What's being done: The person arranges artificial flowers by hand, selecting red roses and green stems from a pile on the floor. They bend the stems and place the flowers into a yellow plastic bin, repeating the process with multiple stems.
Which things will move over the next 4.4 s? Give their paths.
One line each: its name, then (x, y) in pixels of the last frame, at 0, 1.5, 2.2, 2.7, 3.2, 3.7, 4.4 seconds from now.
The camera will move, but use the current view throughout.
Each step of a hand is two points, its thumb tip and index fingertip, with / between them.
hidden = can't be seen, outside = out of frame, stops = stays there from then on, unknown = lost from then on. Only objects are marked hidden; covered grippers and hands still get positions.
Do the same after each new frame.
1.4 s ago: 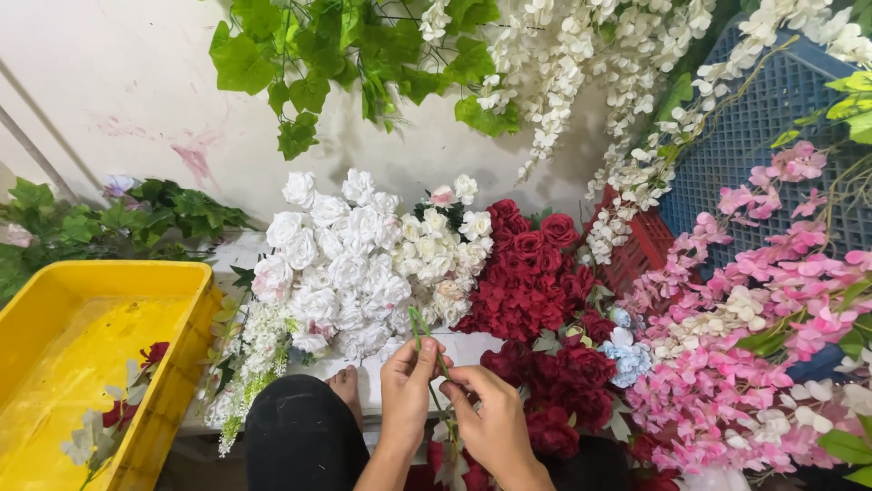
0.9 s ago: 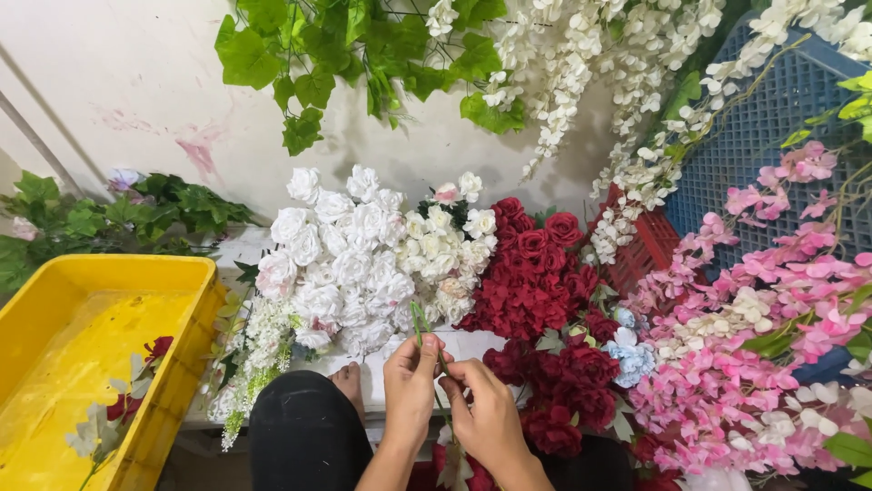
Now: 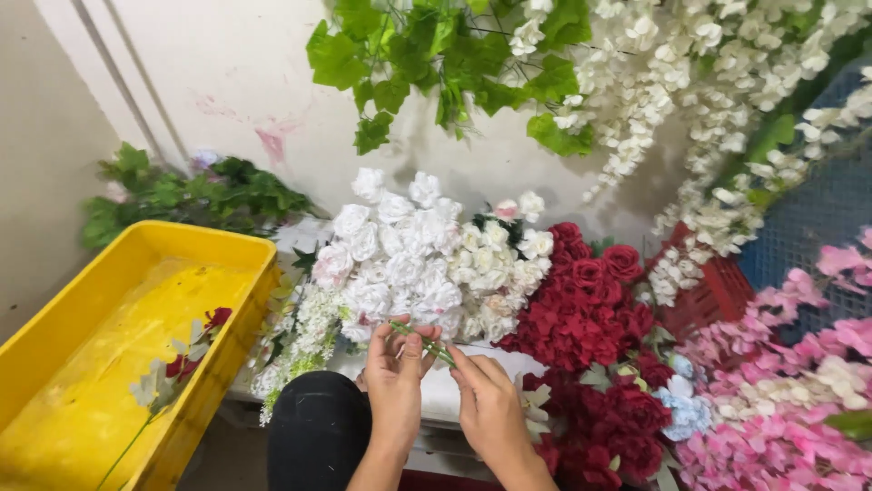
red rose stem with grey-green leaves: (525, 416) (173, 359) (178, 398) (183, 396) (186, 391) (155, 328) (155, 328)
left hand: (417, 338)/(408, 319) outside outside outside outside (163, 468)/(141, 463) (480, 354)/(459, 320)
right hand: (459, 379)/(449, 349) (142, 445)/(122, 448) (189, 477)/(159, 480) outside outside/(172, 486) (167, 451)/(151, 409) (475, 357)/(487, 319)

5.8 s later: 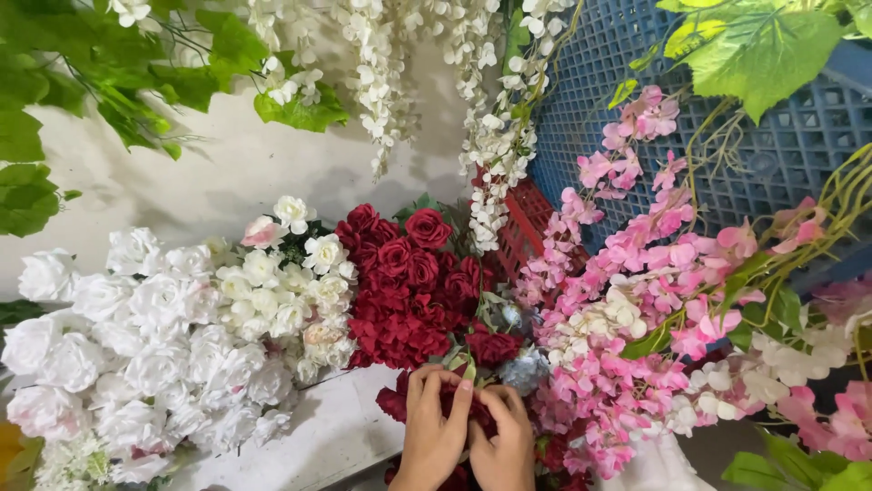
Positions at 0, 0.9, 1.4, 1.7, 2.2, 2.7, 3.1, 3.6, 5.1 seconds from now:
red rose stem with grey-green leaves: (463, 371) (436, 400) (368, 429) (321, 461) outside (316, 456) outside outside outside
left hand: (467, 390)/(462, 388) (383, 476)/(384, 472) (279, 461)/(282, 427) (248, 445)/(247, 389) (216, 465)/(234, 408) (217, 463)/(265, 442) outside outside outside/(349, 467)
right hand: (470, 422)/(470, 393) (446, 389)/(439, 368) (368, 429)/(361, 420) (352, 448)/(354, 436) unknown

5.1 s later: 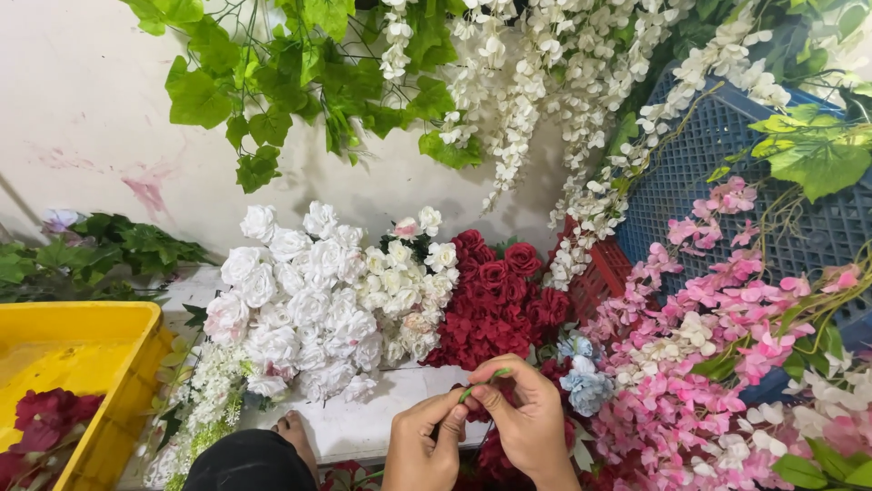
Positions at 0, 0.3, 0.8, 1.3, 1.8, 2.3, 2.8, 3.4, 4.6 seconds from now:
red rose stem with grey-green leaves: (388, 453) (387, 451) (390, 451) (362, 437) (332, 409) (346, 427) (343, 408) (344, 419) (344, 425)
left hand: (460, 414)/(473, 399) (464, 414)/(477, 400) (472, 402)/(481, 373) (466, 407)/(482, 389) (484, 404)/(494, 387) (471, 421)/(485, 407) (461, 427)/(481, 420) (465, 410)/(479, 410) (464, 390)/(471, 380)
right hand: (474, 390)/(475, 381) (477, 387)/(480, 381) (498, 379)/(493, 369) (507, 405)/(499, 390) (518, 411)/(512, 395) (511, 408)/(497, 401) (516, 403)/(497, 408) (489, 406)/(494, 389) (475, 389)/(471, 369)

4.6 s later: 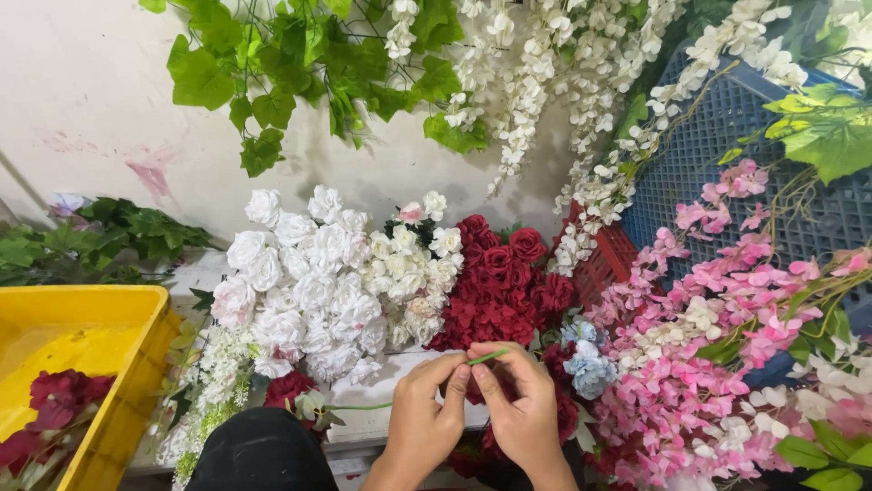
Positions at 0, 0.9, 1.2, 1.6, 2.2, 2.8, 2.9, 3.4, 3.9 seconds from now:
red rose stem with grey-green leaves: (347, 406) (494, 396) (432, 420) (403, 410) (416, 395) (394, 407) (398, 411) (415, 429) (407, 427)
left hand: (467, 373)/(474, 364) (518, 384)/(534, 386) (522, 388)/(530, 375) (495, 399)/(516, 374) (509, 385)/(513, 357) (493, 375)/(501, 365) (492, 375)/(499, 370) (488, 365)/(494, 360) (484, 364)/(489, 354)
right hand: (477, 372)/(473, 352) (540, 367)/(542, 363) (545, 370)/(539, 358) (545, 362)/(529, 363) (557, 353)/(540, 355) (521, 367)/(516, 343) (521, 366)/(518, 347) (531, 348)/(529, 335) (510, 359)/(507, 338)

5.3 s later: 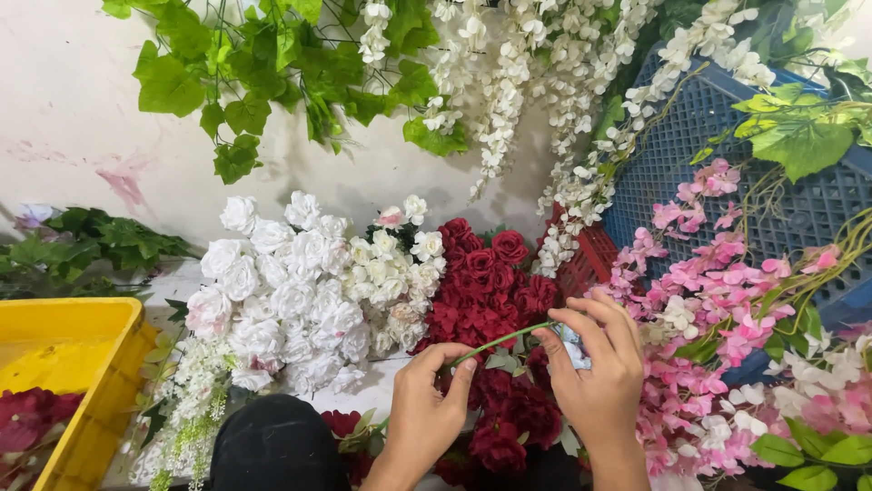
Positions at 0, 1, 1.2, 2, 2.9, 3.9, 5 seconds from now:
red rose stem with grey-green leaves: (384, 423) (438, 453) (409, 437) (445, 440) (458, 452) (475, 463) (477, 464)
left hand: (469, 366)/(472, 357) (436, 349)/(449, 342) (452, 357)/(449, 328) (447, 359)/(463, 350) (437, 353)/(453, 351) (440, 350)/(462, 349) (457, 361)/(458, 367)
right hand: (537, 332)/(554, 316) (444, 404)/(443, 393) (460, 394)/(460, 386) (446, 404)/(451, 383) (453, 403)/(444, 383) (447, 416)/(442, 414) (464, 402)/(473, 367)

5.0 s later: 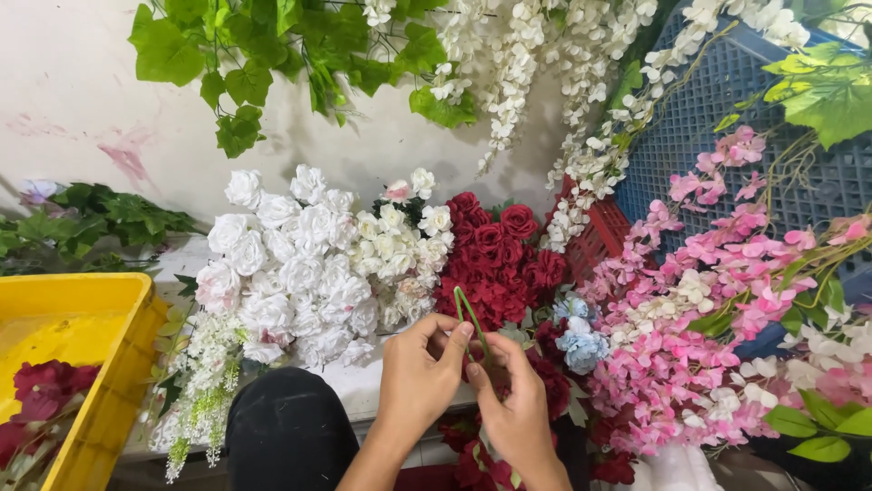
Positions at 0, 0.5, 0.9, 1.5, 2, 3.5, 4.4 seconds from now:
red rose stem with grey-green leaves: (484, 434) (462, 405) (446, 421) (444, 425) (454, 408) (457, 382) (411, 329)
left hand: (464, 332)/(465, 338) (463, 327)/(445, 287) (467, 333)/(469, 331) (468, 343)/(476, 343) (451, 318)/(451, 318) (462, 364)/(445, 327) (396, 331)/(368, 319)
right hand: (471, 373)/(480, 339) (479, 370)/(467, 363) (482, 362)/(464, 382) (471, 364)/(471, 392) (445, 388)/(439, 363) (451, 348)/(445, 335) (429, 352)/(421, 325)

